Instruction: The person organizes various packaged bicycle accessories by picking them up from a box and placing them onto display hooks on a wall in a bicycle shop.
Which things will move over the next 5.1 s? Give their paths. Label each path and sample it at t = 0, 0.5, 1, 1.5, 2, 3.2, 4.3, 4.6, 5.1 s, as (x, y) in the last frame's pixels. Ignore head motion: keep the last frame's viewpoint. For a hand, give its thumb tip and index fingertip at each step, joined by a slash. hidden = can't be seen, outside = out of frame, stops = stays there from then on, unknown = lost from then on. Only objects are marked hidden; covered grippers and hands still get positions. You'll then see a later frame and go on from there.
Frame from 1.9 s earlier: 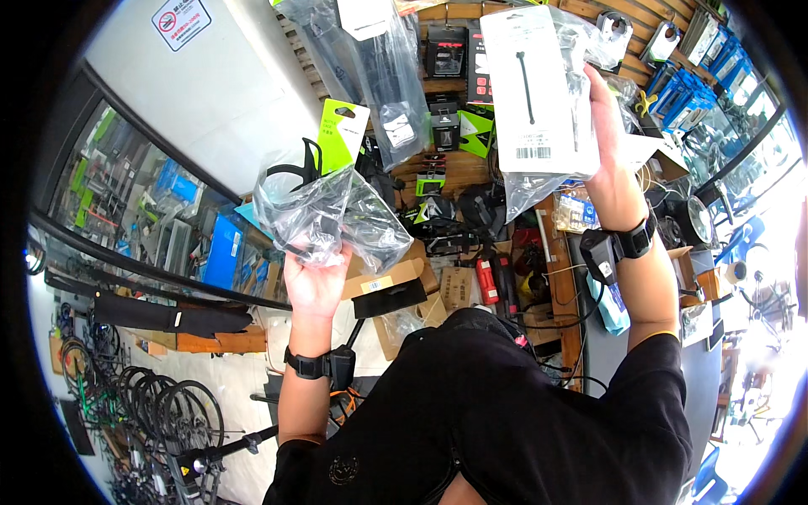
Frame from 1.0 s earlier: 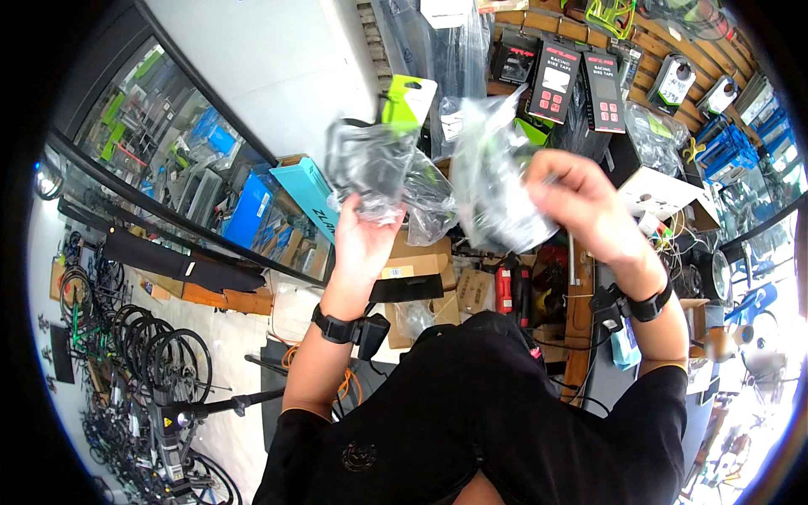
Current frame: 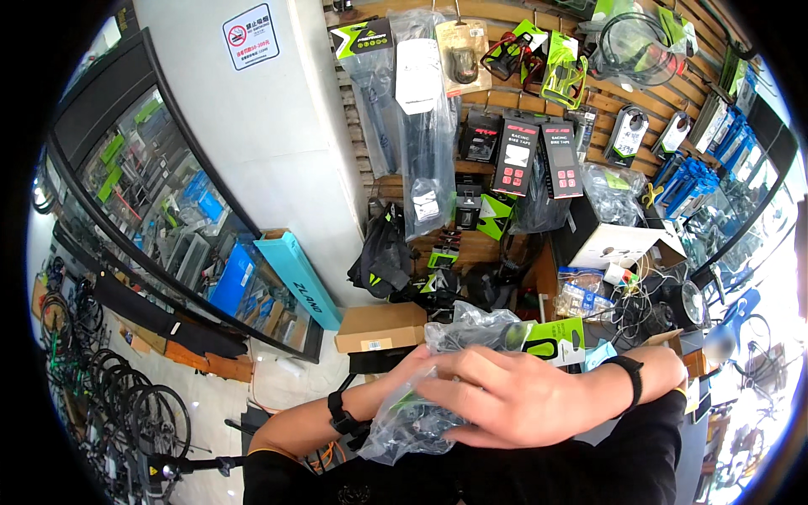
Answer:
black bottle cage: (486, 336) (490, 344) (488, 349) (485, 355) (482, 361) (351, 293) (421, 329) (418, 345) (432, 387)
green and black backing card: (530, 341) (541, 348) (551, 355) (555, 367) (504, 343) (396, 267) (455, 276) (455, 296) (449, 356)
clear plastic bag: (461, 337) (469, 341) (464, 349) (459, 359) (453, 368) (345, 314) (401, 339) (392, 344) (408, 376)
bagged bottle cage with card: (410, 423) (415, 444) (440, 378) (448, 383) (480, 265) (513, 294) (491, 324) (496, 344) (447, 436)
bagged bottle cage with card: (486, 317) (491, 321) (521, 368) (532, 387) (461, 384) (404, 335) (408, 267) (401, 282) (398, 332)
left hand: (461, 353)/(477, 349) (462, 365)/(476, 357) (466, 364)/(481, 345) (472, 359)/(487, 338) (441, 349)/(449, 333) (334, 317)/(356, 306) (406, 341)/(399, 308) (388, 346)/(386, 324) (380, 388)/(386, 359)
right hand: (458, 430)/(428, 394) (443, 425)/(437, 412) (448, 309)/(467, 312) (455, 346)/(435, 296) (517, 175)/(501, 189) (524, 275)/(524, 263) (485, 335)/(476, 289) (486, 369)/(492, 324) (461, 386)/(470, 379)

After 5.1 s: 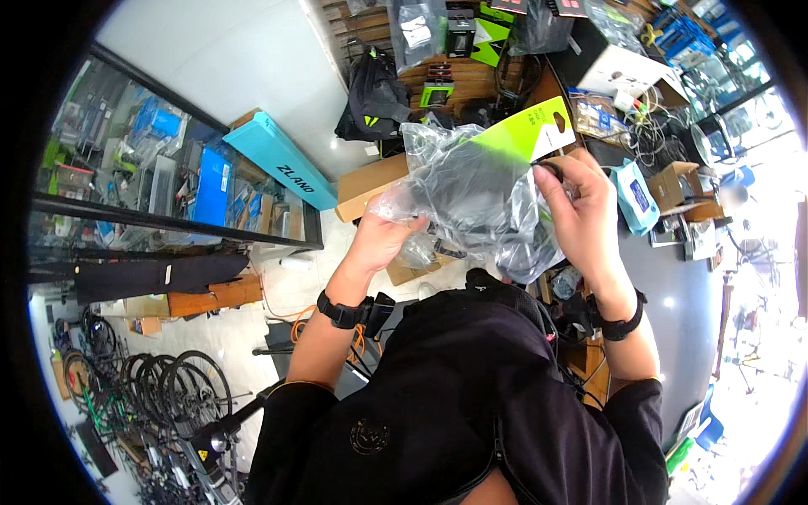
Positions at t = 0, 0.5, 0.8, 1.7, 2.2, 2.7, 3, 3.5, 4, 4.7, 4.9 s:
black bottle cage: (495, 192) (524, 171) (528, 159) (556, 127) (579, 129) (591, 124) (573, 131) (620, 127) (577, 147) (567, 157) (554, 171)
green and black backing card: (508, 149) (526, 135) (524, 126) (556, 106) (579, 109) (605, 106) (584, 106) (601, 107) (566, 114) (568, 128) (562, 129)
clear plastic bag: (454, 192) (478, 175) (481, 164) (474, 149) (477, 139) (471, 131) (461, 127) (450, 119) (456, 141) (476, 164) (475, 164)
bagged bottle cage with card: (533, 246) (563, 234) (575, 208) (584, 196) (595, 202) (615, 189) (598, 195) (632, 197) (612, 201) (613, 220) (607, 220)
bagged bottle cage with card: (432, 141) (445, 126) (451, 122) (438, 106) (437, 101) (425, 89) (481, 190) (467, 183) (508, 197) (518, 221) (523, 226)
left hand: (423, 216)/(423, 178) (428, 194)/(441, 171) (433, 189)/(446, 172) (384, 155)/(435, 142) (380, 151)/(432, 138) (406, 137)/(415, 120) (475, 158)/(472, 136) (439, 151)/(443, 128) (489, 153)/(499, 136) (516, 187)/(525, 168) (521, 183)/(527, 159)
right hand: (539, 175)/(544, 167) (575, 151)/(577, 152) (579, 136)/(577, 132) (611, 117)/(610, 120) (633, 128)/(634, 128) (651, 127)/(660, 135) (635, 126)/(646, 131) (686, 128)/(682, 126) (647, 124)/(649, 126) (620, 127)/(630, 136) (604, 134)/(615, 136)

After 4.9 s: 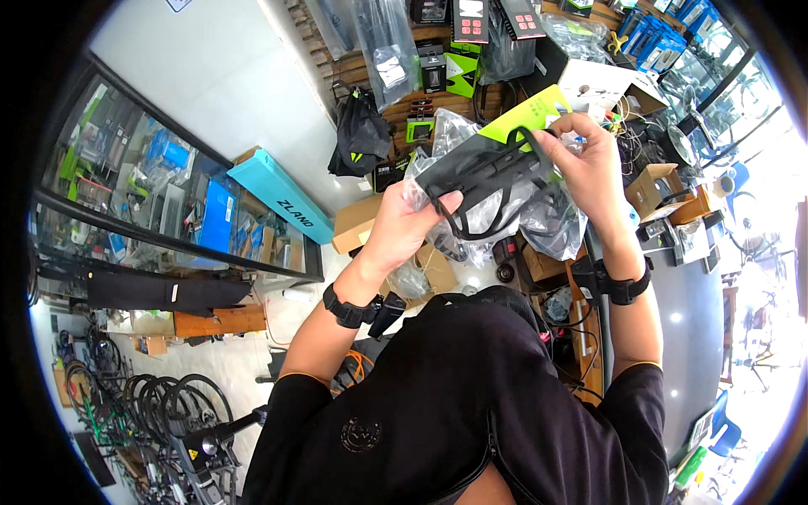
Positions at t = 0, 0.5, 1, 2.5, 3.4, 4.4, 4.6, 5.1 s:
black bottle cage: (492, 181) (435, 125) (443, 106) outside outside outside outside outside
green and black backing card: (495, 141) (432, 88) (404, 122) (290, 315) (287, 305) (284, 295) (285, 294) (287, 304)
clear plastic bag: (418, 183) (379, 165) (371, 187) (292, 351) (284, 342) (283, 327) (283, 326) (286, 338)
bagged bottle cage with card: (553, 221) (531, 231) (491, 220) outside stops
bagged bottle cage with card: (467, 234) (381, 121) (400, 177) (342, 337) (335, 327) (332, 316) (332, 316) (336, 324)
left hand: (459, 195)/(467, 173) (413, 155)/(413, 142) (392, 180)/(389, 167) (314, 352)/(309, 345) (305, 342)/(300, 336) (303, 333)/(297, 327) (304, 332)/(298, 327) (307, 340)/(303, 335)
right hand: (537, 139)/(553, 139) (500, 179)/(511, 149) (464, 138)/(481, 149) outside outside outside outside outside

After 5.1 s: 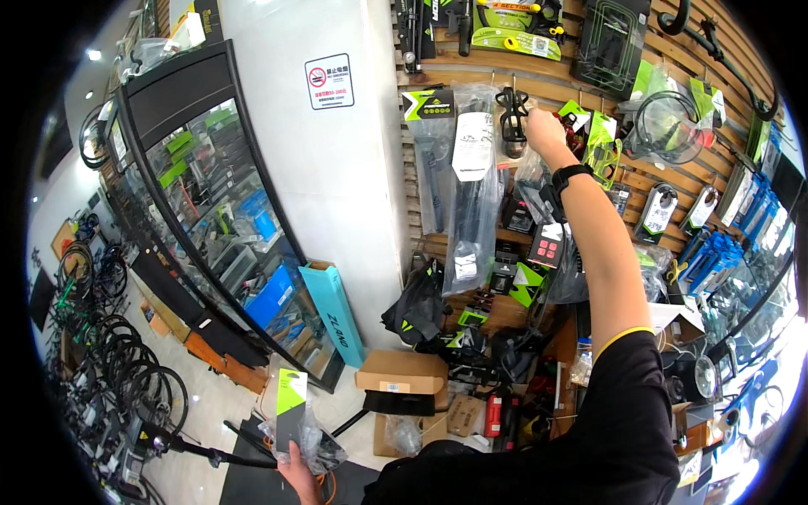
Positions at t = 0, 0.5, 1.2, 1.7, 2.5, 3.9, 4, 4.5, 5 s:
green and black backing card: (290, 410) (286, 421) (325, 398) (417, 380) outside hidden hidden hidden hidden
clear plastic bag: (275, 432) (273, 442) (308, 437) (363, 389) (431, 504) outside outside outside outside
bagged bottle cage with card: (537, 189) (533, 194) (467, 380) (503, 464) outside hidden hidden hidden hidden
bagged bottle cage with card: (321, 447) (319, 456) (340, 443) (390, 410) (487, 504) hidden hidden hidden hidden
left hand: (291, 444)/(290, 438) (288, 454)/(285, 447) (316, 433)/(313, 425) (377, 398)/(381, 388) outside outside outside outside outside
right hand: (526, 118)/(534, 123) (526, 125)/(535, 126) (455, 349)/(472, 330) (528, 451)/(522, 449) outside unknown

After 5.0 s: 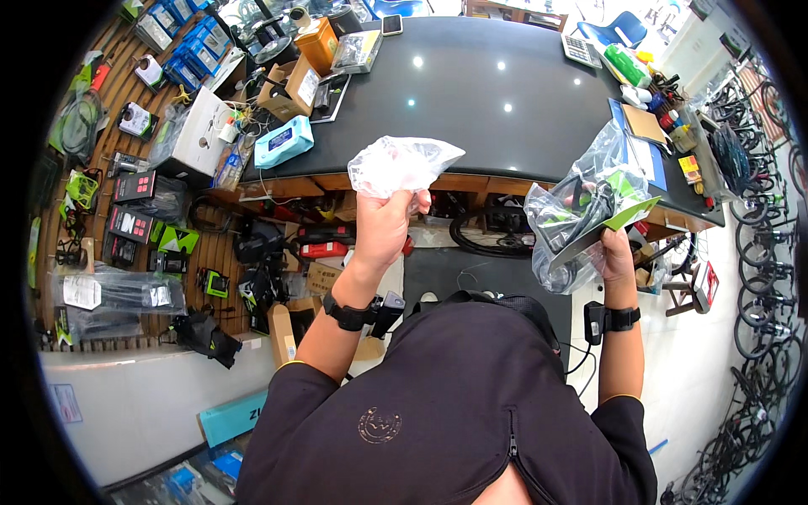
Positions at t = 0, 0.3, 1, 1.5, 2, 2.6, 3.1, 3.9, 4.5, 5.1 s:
green and black backing card: (602, 227) (601, 225) (603, 219) (595, 202) (545, 172) (396, 127) (420, 178) (518, 188) (466, 194) (422, 266)
clear plastic bag: (399, 165) (408, 170) (411, 188) (404, 257) (446, 214) (394, 210) (408, 258) (422, 280) (459, 280) (432, 333)
bagged bottle cage with card: (562, 246) (560, 244) (562, 247) (552, 243) (526, 232) (498, 232) (458, 226) (473, 267) (480, 248) (452, 290)
bagged bottle cage with card: (602, 183) (600, 181) (593, 179) (580, 160) (542, 125) (521, 155) (472, 134) (460, 138) (644, 196) (574, 240)
left hand: (412, 179)/(421, 163) (416, 182)/(430, 174) (411, 209)/(425, 208) (421, 249)/(422, 227) (431, 221)/(427, 177) (392, 189)/(387, 162) (409, 245)/(415, 218) (460, 252)/(472, 238) (456, 239)/(458, 230) (419, 301)/(421, 298)
right hand: (605, 230)/(586, 187) (604, 228)/(585, 186) (607, 218)/(584, 184) (598, 193)/(580, 180) (542, 174)/(535, 159) (527, 176)/(505, 165) (466, 189)/(456, 150) (463, 146)/(451, 149) (650, 196)/(631, 191) (571, 255)/(562, 255)

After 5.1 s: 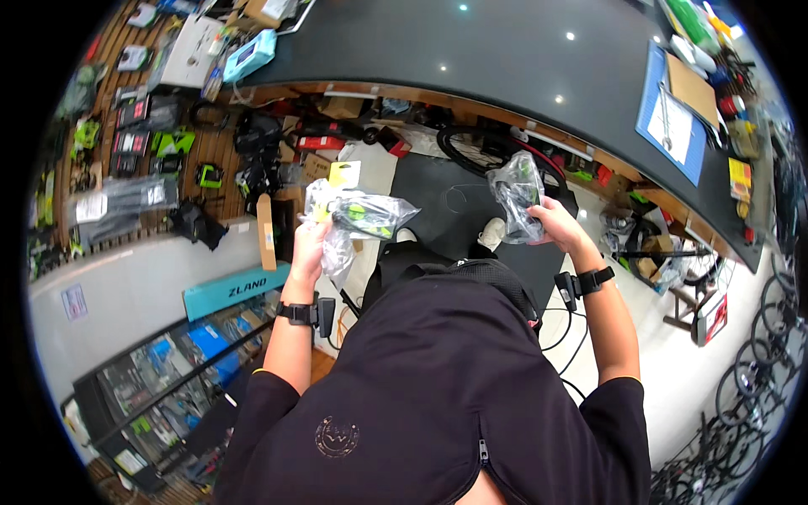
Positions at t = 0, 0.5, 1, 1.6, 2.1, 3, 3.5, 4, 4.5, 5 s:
green and black backing card: (341, 183) (299, 224) (271, 235) (283, 279) (297, 197) (301, 233) (290, 180) (454, 230) (621, 345) (663, 335)
clear plastic bag: (336, 252) (313, 273) (285, 278) (294, 319) (301, 242) (301, 271) (273, 237) (344, 251) (486, 291) (600, 306)
bagged bottle cage with card: (369, 213) (322, 234) (278, 242) (259, 255) (287, 202) (337, 107) hidden hidden hidden hidden
bagged bottle cage with card: (519, 196) (425, 187) (372, 166) (357, 108) (306, 112) hidden hidden hidden hidden hidden
left hand: (329, 219)/(335, 216) (300, 247)/(306, 244) (274, 256)/(280, 256) (284, 303)/(289, 304) (295, 218)/(301, 226) (297, 245)/(305, 256) (277, 210)/(275, 193) (356, 215)/(356, 221) (481, 296)/(488, 282) (603, 309)/(600, 298)
right hand: (529, 211)/(522, 206) (463, 188)/(455, 189) (408, 168)/(405, 173) (379, 113)/(379, 113) (299, 204)/(311, 200) (332, 165)/(345, 163) (300, 151)/(304, 154) (514, 267)/(520, 249) (605, 369)/(606, 361) (653, 340)/(650, 336)

